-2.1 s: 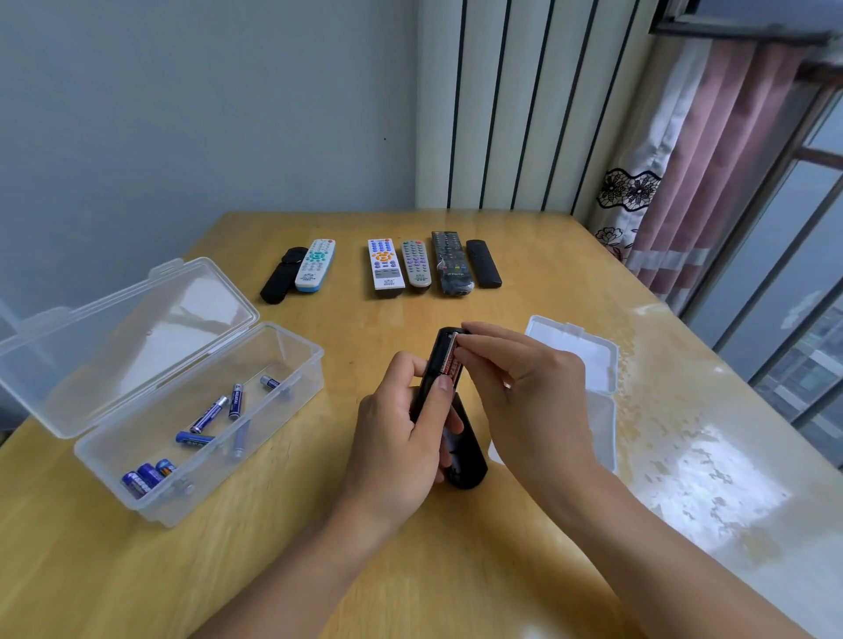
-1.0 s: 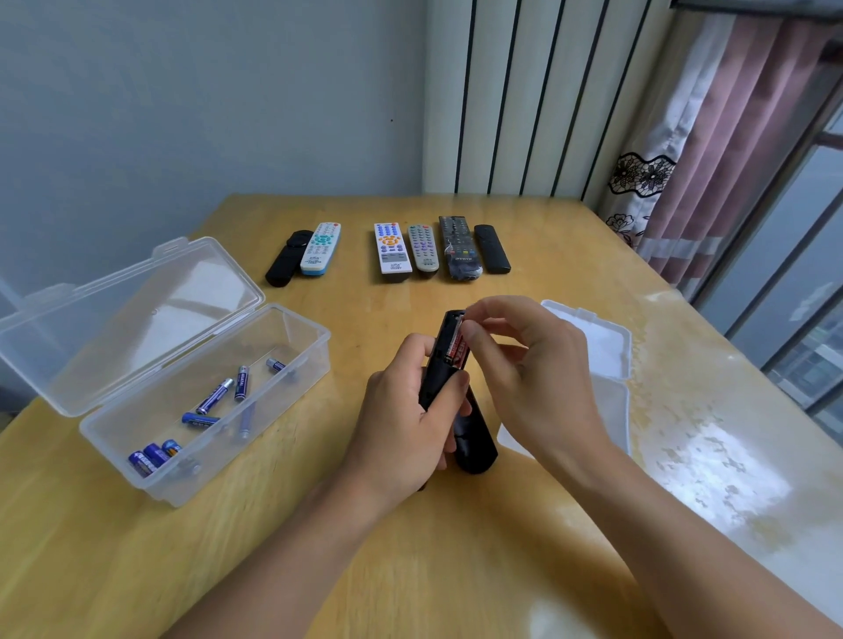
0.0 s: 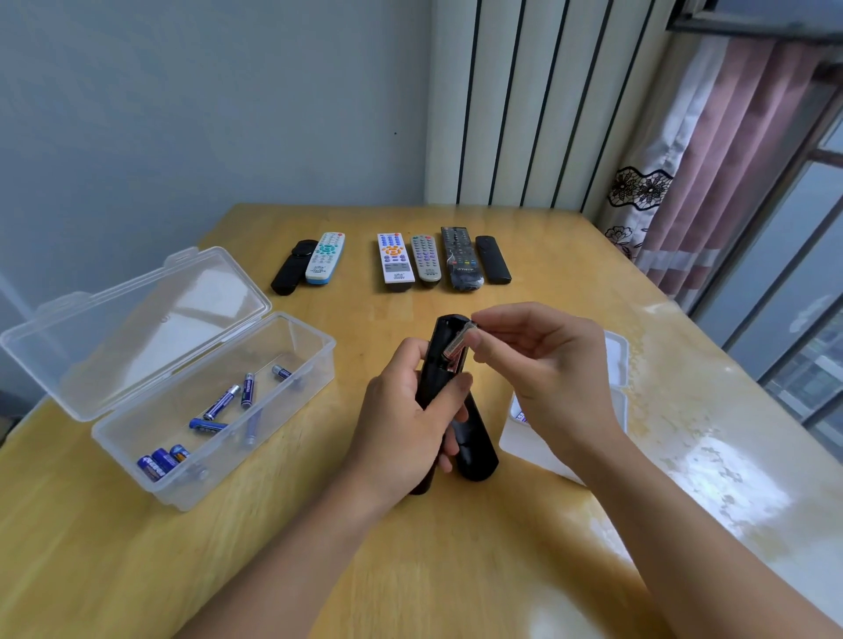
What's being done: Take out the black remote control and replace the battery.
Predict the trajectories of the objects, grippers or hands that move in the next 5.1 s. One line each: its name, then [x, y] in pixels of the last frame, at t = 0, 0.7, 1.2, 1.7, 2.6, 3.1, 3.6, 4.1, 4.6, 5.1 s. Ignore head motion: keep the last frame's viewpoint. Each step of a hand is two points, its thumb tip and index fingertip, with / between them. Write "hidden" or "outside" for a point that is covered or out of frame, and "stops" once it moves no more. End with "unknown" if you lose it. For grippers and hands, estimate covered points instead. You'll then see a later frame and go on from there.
black remote control: [433, 382] [408, 440] [389, 394] [412, 381] [419, 393] [410, 379] [413, 385] stops
red and black battery: [458, 340] [296, 347] [268, 368] stops
red and black battery: [456, 361] [419, 352] [396, 347] [432, 345] [448, 367] [431, 349] [433, 360] stops
left hand: [469, 371]/[455, 368] [406, 383]/[419, 392] [397, 363]/[402, 367] [432, 389]/[440, 358] [434, 404]/[449, 380] [429, 384]/[438, 367] [435, 374]/[434, 380] [434, 368]/[440, 384] [438, 392]/[431, 382] [436, 371]/[436, 384]
right hand: [469, 335]/[474, 321] [306, 332]/[307, 327] [342, 270]/[330, 272] [427, 359]/[427, 324] [441, 378]/[436, 356] [432, 358]/[437, 333] [454, 333]/[447, 343] [462, 339]/[454, 349] [427, 377]/[434, 350] [447, 344]/[448, 352]

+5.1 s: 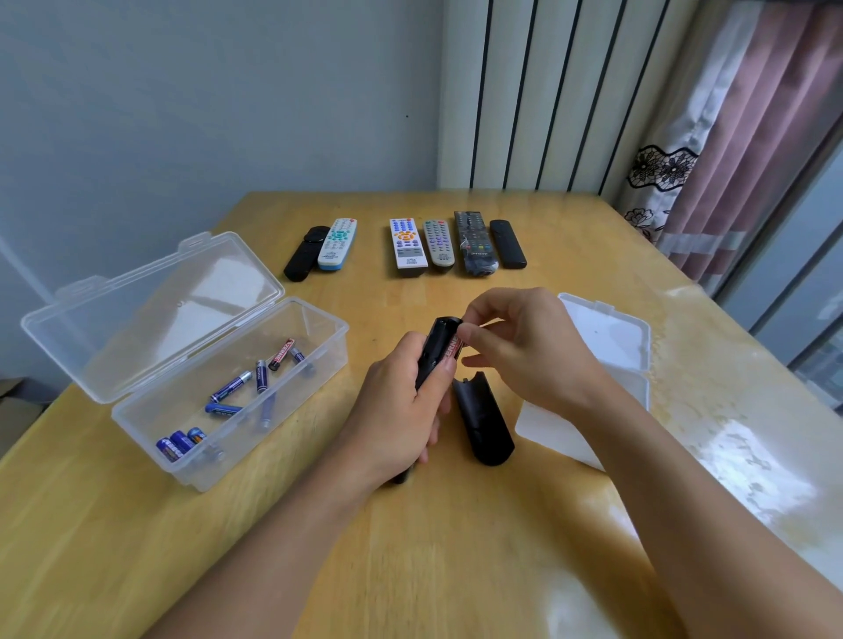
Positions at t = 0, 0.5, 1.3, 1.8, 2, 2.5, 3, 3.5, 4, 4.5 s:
black remote control: [428, 372] [424, 376] [395, 411] [398, 412] [398, 357] [376, 349] [367, 355] [373, 353] [387, 362] [403, 398]
red and black battery: [453, 348] [445, 346] [446, 375] [446, 393] [449, 342] [408, 374] [389, 389] [398, 376] [423, 325] [246, 385]
left hand: [450, 355]/[451, 368] [457, 378]/[444, 364] [437, 432]/[435, 408] [431, 431]/[436, 400] [376, 319]/[417, 318] [366, 299]/[381, 329] [355, 294]/[371, 332] [375, 301]/[383, 341] [389, 311]/[407, 335] [415, 358]/[430, 352]
right hand: [462, 328]/[463, 336] [442, 364]/[452, 335] [428, 404]/[429, 391] [429, 419]/[440, 401] [437, 360]/[469, 349] [379, 400]/[393, 370] [393, 373]/[371, 375] [379, 384]/[399, 379] [408, 303]/[406, 304] [274, 291]/[275, 282]

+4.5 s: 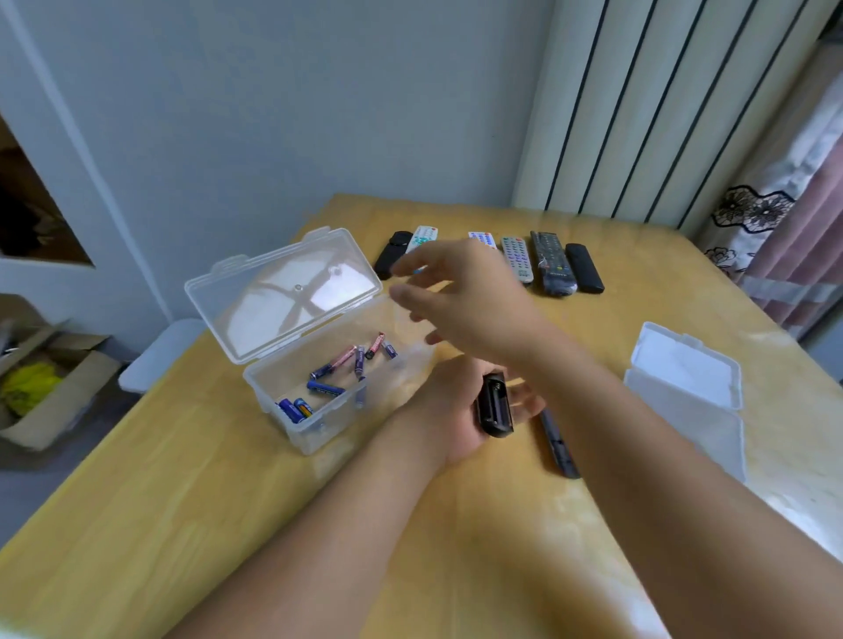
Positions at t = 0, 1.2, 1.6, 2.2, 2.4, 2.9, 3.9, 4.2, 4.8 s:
black remote control: [494, 401] [511, 384] [541, 384] [549, 376] [551, 376] [534, 359] [526, 371] [504, 356] [526, 375]
blue and silver battery: hidden hidden [611, 370] [576, 391] [580, 384] [578, 370] [534, 424] [532, 417] [529, 404]
left hand: [507, 365]/[529, 361] [512, 354]/[545, 371] [543, 352]/[575, 364] [560, 368]/[583, 360] [561, 362]/[581, 359] [573, 371]/[567, 356] [519, 346]/[545, 348] [496, 333]/[519, 342] [545, 390]/[559, 368]
right hand: [397, 286]/[396, 278] [638, 433]/[626, 439] [635, 371]/[616, 365] [601, 381]/[590, 368] [610, 375]/[597, 366] [591, 393]/[590, 373] [534, 398]/[527, 389] [509, 421]/[499, 385] [634, 427]/[603, 417]

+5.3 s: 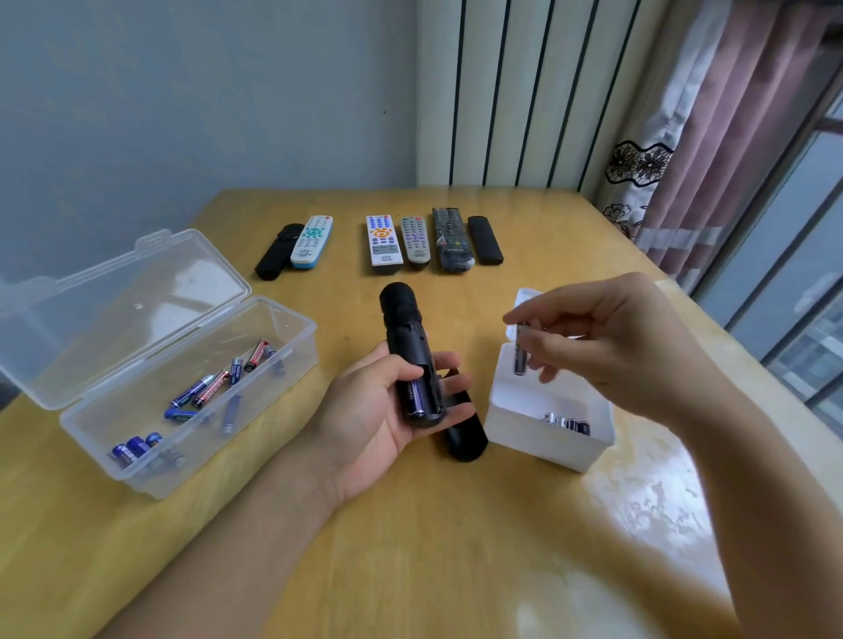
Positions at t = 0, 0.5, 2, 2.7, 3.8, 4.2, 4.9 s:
black remote control: [411, 353] [396, 352] [374, 325] [372, 311] [358, 375] [358, 381] [345, 363]
black battery cover: [462, 424] [462, 424] [453, 307] [406, 363] [389, 419] [386, 414] [388, 386]
blue and silver battery: [415, 398] [406, 392] [387, 371] hidden hidden hidden hidden
blue and silver battery: [520, 348] [415, 387] [396, 369] hidden hidden hidden hidden
left hand: [422, 370]/[444, 337] [411, 360]/[433, 345] [359, 306]/[405, 301] [396, 314]/[416, 282] [316, 265]/[372, 286] [312, 275]/[360, 285] [327, 302]/[329, 307]
right hand: [525, 335]/[511, 324] [425, 410]/[420, 417] [470, 324]/[484, 291] [412, 375]/[418, 350] [380, 420]/[382, 426] [387, 412]/[371, 422] [392, 406]/[369, 359]

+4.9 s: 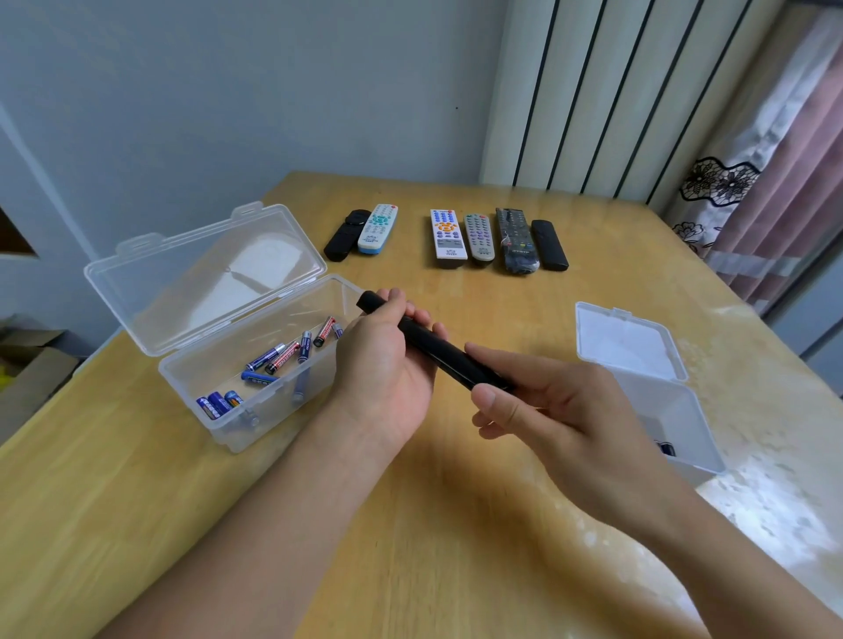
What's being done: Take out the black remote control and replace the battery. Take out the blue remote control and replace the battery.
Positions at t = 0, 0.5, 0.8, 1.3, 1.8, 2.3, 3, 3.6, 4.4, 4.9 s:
black remote control: [435, 347] [435, 349] [442, 335] [433, 354] [460, 287] [413, 236] stops
black battery cover: [472, 374] [472, 374] [481, 358] [447, 392] hidden hidden hidden hidden hidden hidden
blue and white remote control: [378, 228] [378, 228] [378, 228] [378, 228] [378, 228] [378, 228] [378, 228] [377, 213] [430, 170] [503, 383]
left hand: [407, 286]/[407, 292] [407, 290]/[404, 290] [411, 274]/[428, 286] [389, 269]/[441, 284] [433, 262]/[451, 267] [401, 299]/[413, 292] [402, 302]/[419, 300] [386, 297]/[409, 303] [380, 280]/[404, 295] [526, 359]/[545, 357]
right hand: [479, 394]/[460, 345] [467, 406]/[467, 341] [493, 375]/[486, 332] [450, 443]/[453, 384] [506, 288]/[481, 297] [417, 252]/[406, 252] [417, 250]/[425, 255] [361, 238]/[366, 222] [470, 122]/[473, 160] [511, 333]/[514, 292]

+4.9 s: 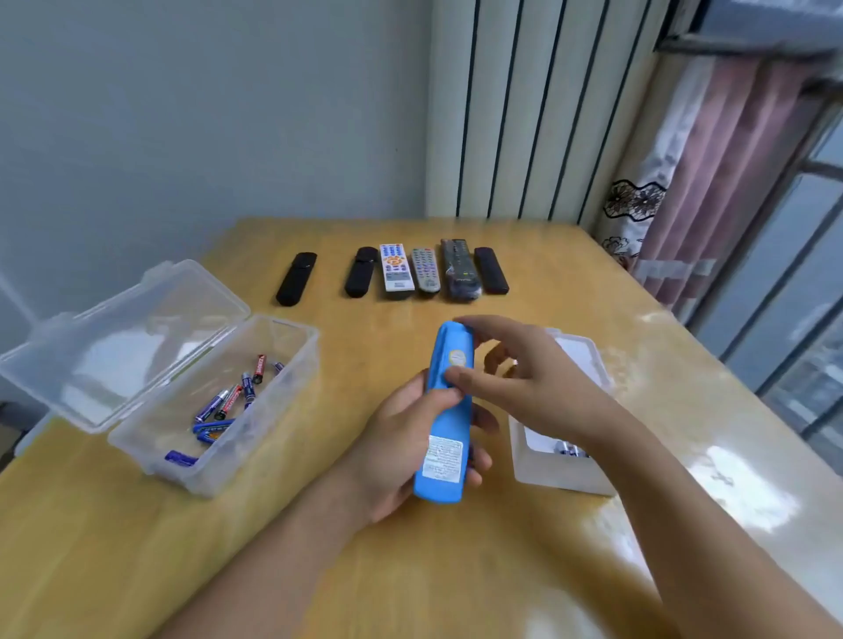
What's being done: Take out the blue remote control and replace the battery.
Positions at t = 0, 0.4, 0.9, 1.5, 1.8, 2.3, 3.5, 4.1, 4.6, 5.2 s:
blue and white remote control: [447, 411] [445, 427] [430, 421] [388, 406] [399, 400] [416, 410] [426, 436] [430, 424] [430, 416] [417, 417]
blue battery cover: [457, 353] [467, 372] [452, 413] [432, 468] stops
dark blue battery: hidden hidden hidden [403, 361] [418, 350] [431, 363] [451, 385] [449, 375] [438, 366] [431, 369]
left hand: [462, 387]/[481, 382] [446, 388]/[469, 414] [445, 364]/[461, 396] [392, 372]/[406, 381] [406, 359]/[424, 375] [413, 369]/[429, 391] [429, 390]/[444, 416] [429, 374]/[452, 399] [433, 376]/[438, 395] [427, 374]/[430, 388]
right hand: [448, 365]/[449, 326] [455, 406]/[454, 332] [457, 355]/[439, 347] [435, 400]/[433, 386] [414, 384]/[413, 347] [442, 358]/[428, 347] [434, 405]/[447, 367] [470, 360]/[462, 356] [456, 358]/[446, 371] [460, 350]/[447, 362]

